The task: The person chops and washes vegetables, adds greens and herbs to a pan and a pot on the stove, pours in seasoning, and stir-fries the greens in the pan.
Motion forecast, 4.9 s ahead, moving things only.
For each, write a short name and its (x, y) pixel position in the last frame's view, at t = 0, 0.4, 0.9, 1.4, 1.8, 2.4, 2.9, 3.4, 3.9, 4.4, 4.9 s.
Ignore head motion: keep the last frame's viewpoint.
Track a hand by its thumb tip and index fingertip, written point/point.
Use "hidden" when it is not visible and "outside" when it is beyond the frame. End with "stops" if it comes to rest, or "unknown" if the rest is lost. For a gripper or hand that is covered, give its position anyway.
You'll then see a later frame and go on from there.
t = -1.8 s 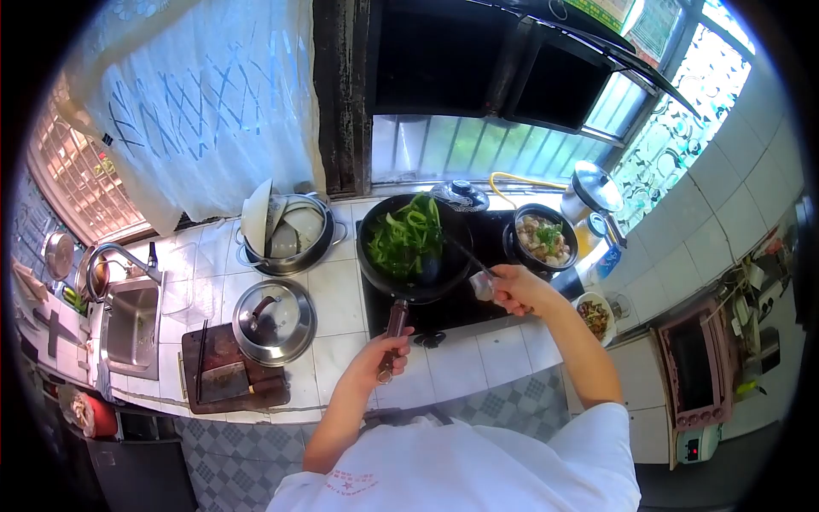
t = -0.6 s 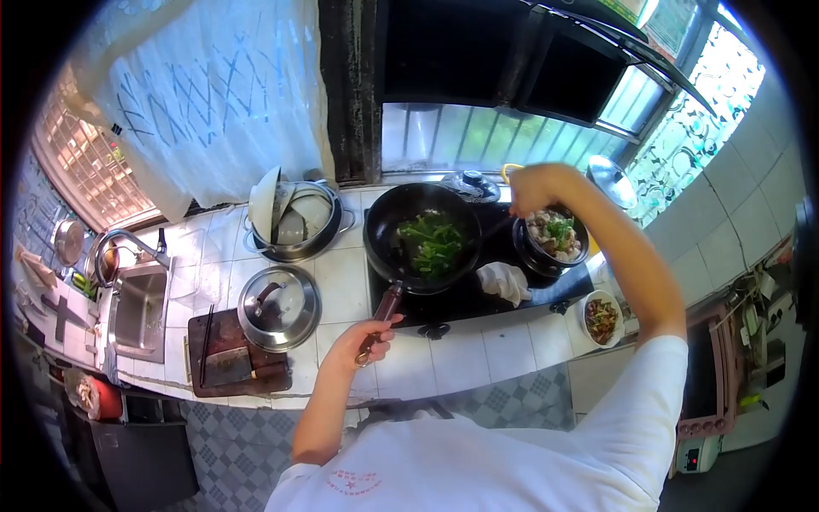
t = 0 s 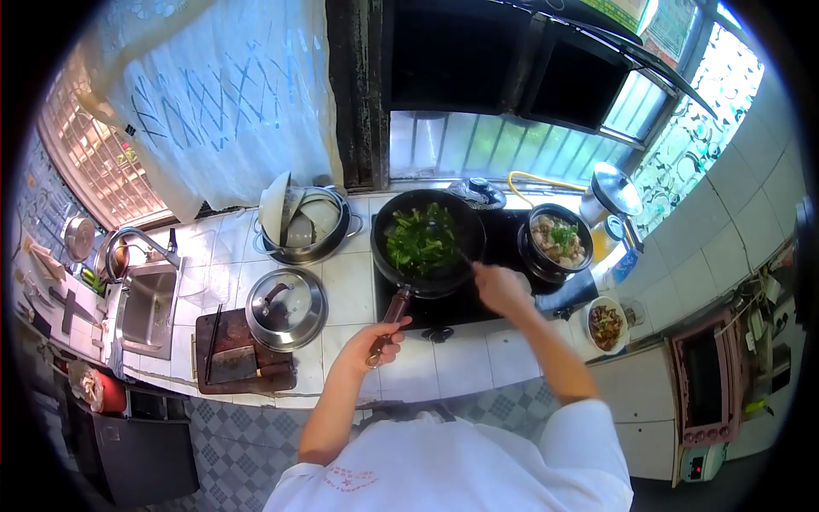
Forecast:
black spatula: (457, 252) (468, 253) (467, 255) (465, 256) (460, 257) (460, 272) (462, 265) (459, 253) (459, 245) (470, 223) (468, 235)
leafy greens: (421, 239) (440, 234) (431, 238) (423, 241) (418, 241) (430, 248) (428, 255) (423, 249) (420, 248) (419, 260) (438, 262)
left hand: (396, 325)/(407, 322) (376, 315)/(405, 322) (388, 296)/(396, 315) (409, 326)/(427, 328) (420, 327)/(433, 325) (417, 326)/(427, 326) (419, 327)/(430, 326) (422, 328)/(434, 327) (415, 326)/(426, 326) (402, 325)/(412, 325) (400, 322)/(415, 323)
right hand: (481, 276)/(477, 270) (440, 319)/(441, 312) (368, 332)/(364, 320) (481, 295)/(499, 265) (482, 284)/(481, 271) (487, 289)/(487, 286) (490, 278)/(494, 277) (488, 269)/(487, 265) (484, 260)/(483, 259) (507, 226)/(494, 223) (506, 229)/(493, 229)

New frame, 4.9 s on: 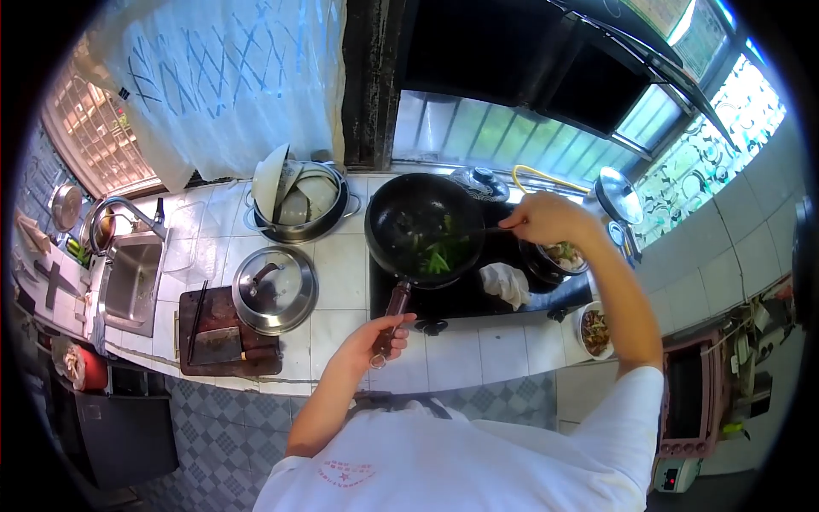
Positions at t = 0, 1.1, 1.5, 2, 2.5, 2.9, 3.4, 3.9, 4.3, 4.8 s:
black spatula: (480, 232) (458, 286) stops
leafy greens: (440, 253) (434, 231) stops
left hand: (399, 316)/(413, 317) (409, 355)/(429, 361) (443, 440)/(442, 434) (525, 456)/(522, 452) (661, 480)/(663, 479) (700, 470)/(709, 461) (702, 463)/(710, 451) (700, 466)/(700, 460) stops
right hand: (522, 231)/(507, 229) (504, 317)/(497, 316) (470, 477)/(472, 474) outside (647, 496)/(644, 496) (700, 493)/(701, 492) (706, 488)/(704, 483) (703, 482)/(701, 478) (703, 475)/(702, 471) (695, 472)/(699, 466)

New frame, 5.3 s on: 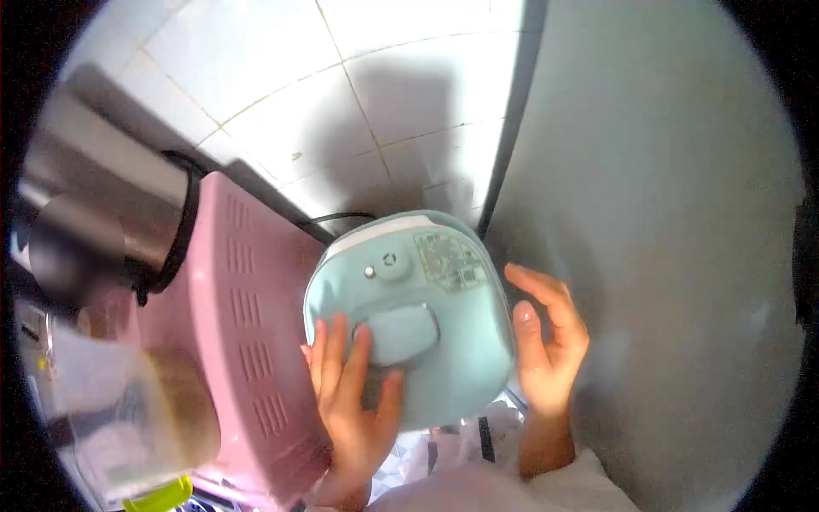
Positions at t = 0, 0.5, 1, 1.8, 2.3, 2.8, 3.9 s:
left hand: (385, 378)/(366, 335) outside outside outside outside outside outside
right hand: (515, 306)/(519, 279) (488, 471)/(494, 469) (405, 484)/(410, 466) (358, 490)/(361, 474) outside outside unknown

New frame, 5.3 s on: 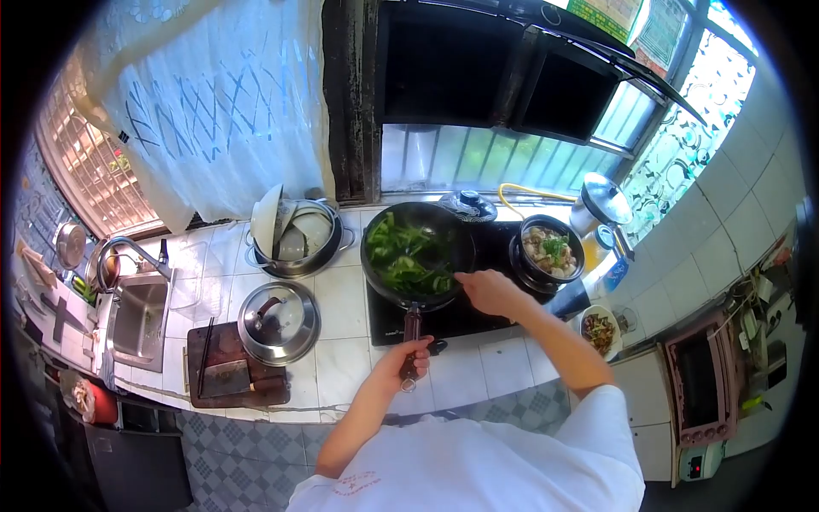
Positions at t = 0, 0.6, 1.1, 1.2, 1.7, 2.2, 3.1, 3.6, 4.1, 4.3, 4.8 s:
black spatula: (443, 270) (440, 264) (477, 267) (464, 260) (476, 243) (450, 284) (459, 252) (466, 273) (456, 255) (462, 229) (431, 285)
leafy greens: (409, 256) (410, 260) (421, 263) (421, 263) (417, 265) (398, 258) (408, 255) (424, 257) (410, 252) (411, 253) (389, 258)
left hand: (424, 342)/(430, 339) (426, 342)/(432, 339) (421, 341)/(429, 339) (421, 341)/(428, 338) (421, 341)/(428, 338) (419, 341)/(424, 338) (417, 340)/(422, 338) (417, 339)/(425, 338) (422, 340)/(429, 338) (423, 341)/(431, 339) (394, 337)/(407, 336)
right hand: (471, 286)/(460, 273) (465, 285)/(456, 275) (513, 274)/(508, 274) (495, 271)/(491, 270) (501, 231)/(504, 238) (475, 297)/(473, 295) (486, 274)/(483, 260) (504, 276)/(493, 268) (484, 268)/(477, 260) (485, 252)/(480, 245) (456, 286)/(445, 294)

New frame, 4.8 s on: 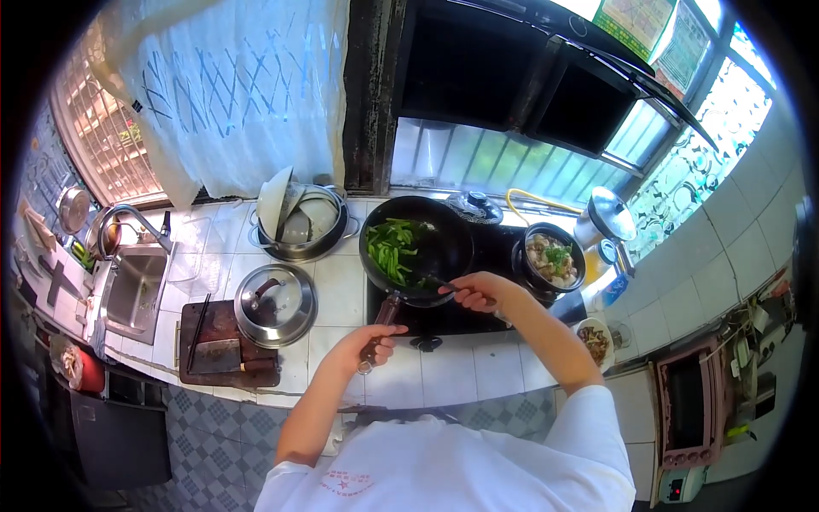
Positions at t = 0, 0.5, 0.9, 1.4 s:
black spatula: (433, 280) (463, 256) (445, 227) (478, 235)
leafy greens: (393, 250) (405, 253) (398, 251) (439, 261)
left hand: (391, 329)/(405, 329) (391, 326)/(402, 329) (377, 333)/(380, 324) (375, 334)/(378, 323)
right hand: (457, 283)/(446, 290) (504, 279)/(498, 273) (474, 227)/(467, 232) (522, 225)/(509, 221)

